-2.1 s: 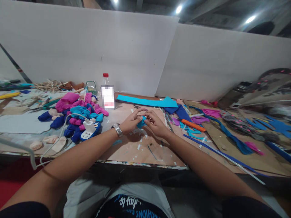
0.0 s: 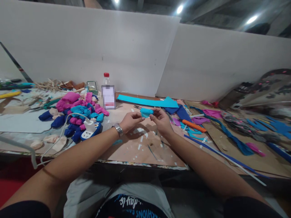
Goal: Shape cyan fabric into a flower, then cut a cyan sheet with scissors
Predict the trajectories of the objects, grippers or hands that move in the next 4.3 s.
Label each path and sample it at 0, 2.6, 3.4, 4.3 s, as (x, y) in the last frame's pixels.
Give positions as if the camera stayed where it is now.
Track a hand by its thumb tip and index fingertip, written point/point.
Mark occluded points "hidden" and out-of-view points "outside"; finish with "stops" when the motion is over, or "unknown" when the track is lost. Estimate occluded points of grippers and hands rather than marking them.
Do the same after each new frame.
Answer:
small cyan fabric flower bud: (146, 113) (130, 105) (141, 114) (142, 118)
left hand: (147, 118)/(143, 120) (131, 105)/(133, 106) (143, 117)/(141, 117) (141, 119)/(142, 121)
right hand: (149, 115)/(151, 110) (130, 109)/(127, 106) (142, 115)/(142, 116) (143, 119)/(141, 119)

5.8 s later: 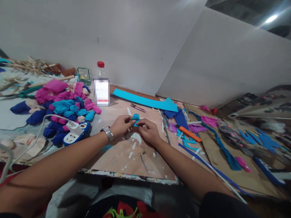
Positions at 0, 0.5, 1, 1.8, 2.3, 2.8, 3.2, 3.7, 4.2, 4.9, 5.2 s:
small cyan fabric flower bud: (136, 118) (137, 117) (137, 118) (140, 122) (138, 126) (138, 127) (138, 129) (135, 127) (134, 128) (135, 126) (134, 126)
left hand: (138, 122)/(135, 124) (139, 123)/(136, 123) (139, 124)/(137, 123) (138, 127)/(139, 119) (136, 125)/(137, 118) (137, 123)/(135, 126) (138, 124)/(136, 127) (138, 121)/(136, 124) (138, 122)/(137, 125) (139, 125)/(139, 125) (138, 126)/(136, 127)
right hand: (140, 127)/(137, 125) (140, 124)/(137, 123) (138, 124)/(138, 123) (137, 126)/(140, 117) (136, 126)/(136, 123) (138, 124)/(140, 123) (138, 124)/(139, 123) stops

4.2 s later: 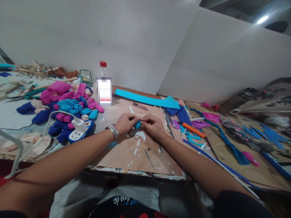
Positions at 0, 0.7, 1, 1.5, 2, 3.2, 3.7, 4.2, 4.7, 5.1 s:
small cyan fabric flower bud: (138, 125) (139, 122) (138, 122) (137, 121) (139, 122) (136, 119) stops
left hand: (141, 118)/(140, 122) (143, 122)/(142, 122) (141, 123)/(140, 124) (141, 122)/(139, 122) (140, 126)/(144, 121) (144, 123)/(141, 119) (142, 123)/(140, 119) stops

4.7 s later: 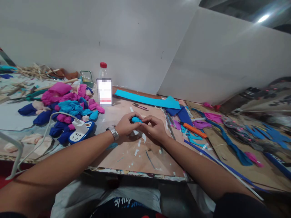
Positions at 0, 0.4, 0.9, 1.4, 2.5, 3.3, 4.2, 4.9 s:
small cyan fabric flower bud: (136, 120) (137, 121) (138, 119) (138, 118) (139, 118) (140, 115) (143, 117) (143, 116)
left hand: (142, 124)/(142, 120) (142, 125)/(142, 121) (141, 124)/(142, 115) (143, 123)/(141, 112) (141, 122)/(139, 113) (141, 118)/(136, 110) (142, 121)/(139, 115) (142, 121)/(138, 118)
right hand: (140, 124)/(142, 122) (141, 124)/(143, 124) (141, 123)/(146, 120) (142, 122)/(146, 115) (141, 123)/(142, 121) (141, 123)/(144, 118) (142, 122)/(144, 115) (142, 123)/(141, 122)

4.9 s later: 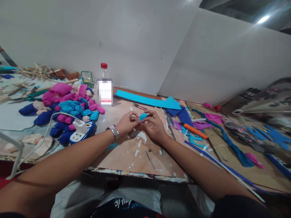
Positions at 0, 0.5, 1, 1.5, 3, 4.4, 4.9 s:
small cyan fabric flower bud: (143, 117) (144, 123) (145, 123) (147, 124) (147, 124) (143, 127) (142, 126)

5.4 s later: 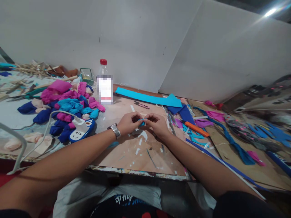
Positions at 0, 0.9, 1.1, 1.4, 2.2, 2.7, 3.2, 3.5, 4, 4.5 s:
small cyan fabric flower bud: (143, 123) (143, 121) (143, 122) (142, 122) (139, 122) (139, 121) (138, 119) (139, 119) (142, 116) (144, 116)

